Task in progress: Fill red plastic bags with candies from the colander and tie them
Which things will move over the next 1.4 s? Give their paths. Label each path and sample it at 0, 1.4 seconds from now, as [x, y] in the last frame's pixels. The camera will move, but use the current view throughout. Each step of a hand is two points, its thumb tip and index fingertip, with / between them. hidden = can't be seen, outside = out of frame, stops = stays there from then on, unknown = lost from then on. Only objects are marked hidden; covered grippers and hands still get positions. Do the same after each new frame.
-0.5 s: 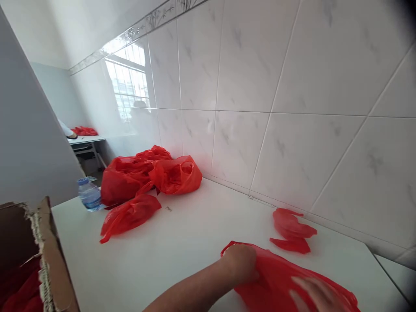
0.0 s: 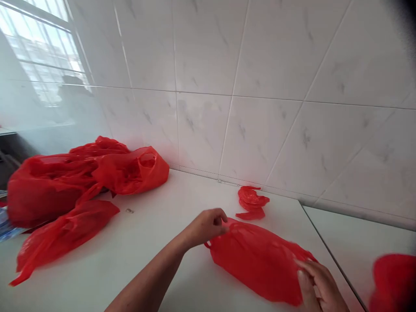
red plastic bag: [260, 260] [236, 251]
right hand: [300, 277]/[297, 266] [284, 279]/[278, 264]

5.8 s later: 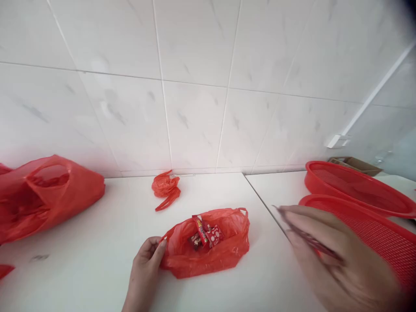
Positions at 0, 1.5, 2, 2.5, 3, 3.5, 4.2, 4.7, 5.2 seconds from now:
red plastic bag: [207, 244] [213, 238] [201, 258] [205, 256] [206, 250] [206, 244] [192, 231] [203, 232] [99, 259]
left hand: [169, 239]/[166, 246] [166, 172]/[161, 162] [209, 196]/[216, 176] [213, 212]/[218, 207] [199, 201]/[195, 210] [194, 204]/[191, 207] [140, 246]/[137, 251] [197, 240]/[199, 207] [57, 281]/[92, 243]
right hand: [290, 237]/[288, 216] [270, 166]/[252, 176] [204, 211]/[210, 228] [212, 187]/[212, 208] [208, 209]/[198, 197] [212, 193]/[203, 184] [221, 194]/[223, 192] [221, 198]/[221, 197] [221, 199]/[221, 198]

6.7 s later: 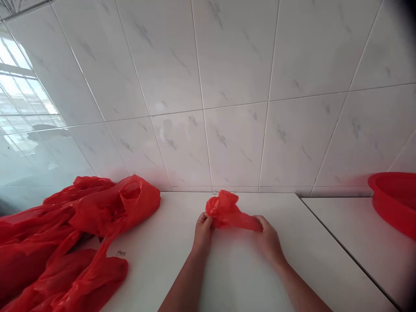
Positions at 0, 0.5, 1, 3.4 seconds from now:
red plastic bag: [229, 213] [226, 220] [242, 233] [260, 258]
right hand: [254, 230]/[250, 221] [247, 228]/[249, 210] [273, 215]/[268, 213] [270, 239]/[269, 248]

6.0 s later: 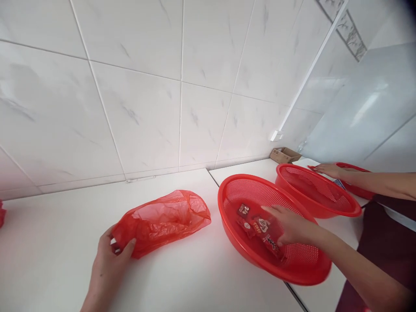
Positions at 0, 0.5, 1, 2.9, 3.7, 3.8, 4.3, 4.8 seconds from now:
red plastic bag: [162, 223] [163, 223] [174, 226] [167, 230] [163, 237] [163, 236] [156, 243] [140, 235]
handful of red wrapped candies: [263, 232] [257, 233] [260, 227] [163, 240] [163, 240] [163, 240] [154, 250] hidden
small wrapped candy: [244, 210] [244, 210] [244, 210] [241, 202] [156, 222] [156, 222] [150, 227] hidden
left hand: [136, 236]/[120, 226] [136, 235]/[122, 227] [127, 232]/[114, 225] [128, 232]/[122, 228] [129, 233]/[120, 224] [127, 234]/[120, 223] [120, 230]/[118, 219] [43, 195]/[31, 177]
right hand: [281, 245]/[263, 210] [269, 251]/[253, 228] [255, 227]/[260, 227] [236, 203]/[241, 206] [186, 230]/[187, 223] [192, 226]/[192, 224] [193, 235]/[203, 237] [217, 182]/[216, 185]

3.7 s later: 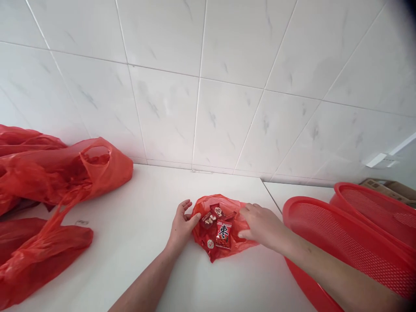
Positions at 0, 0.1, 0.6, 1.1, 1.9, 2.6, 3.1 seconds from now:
red plastic bag: [223, 227] [223, 227] [223, 231] [232, 219] [229, 262] [228, 251] [227, 251]
left hand: [199, 211]/[191, 202] [198, 211]/[191, 201] [197, 207]/[192, 197] [178, 166]/[172, 153] [224, 217]/[234, 209] [218, 204]/[216, 210] [216, 219]/[217, 223]
right hand: [245, 232]/[246, 225] [250, 230]/[252, 229] [261, 240]/[273, 248] [314, 198]/[306, 201] [232, 200]/[236, 222] [235, 213]/[227, 221] [236, 215]/[227, 207]

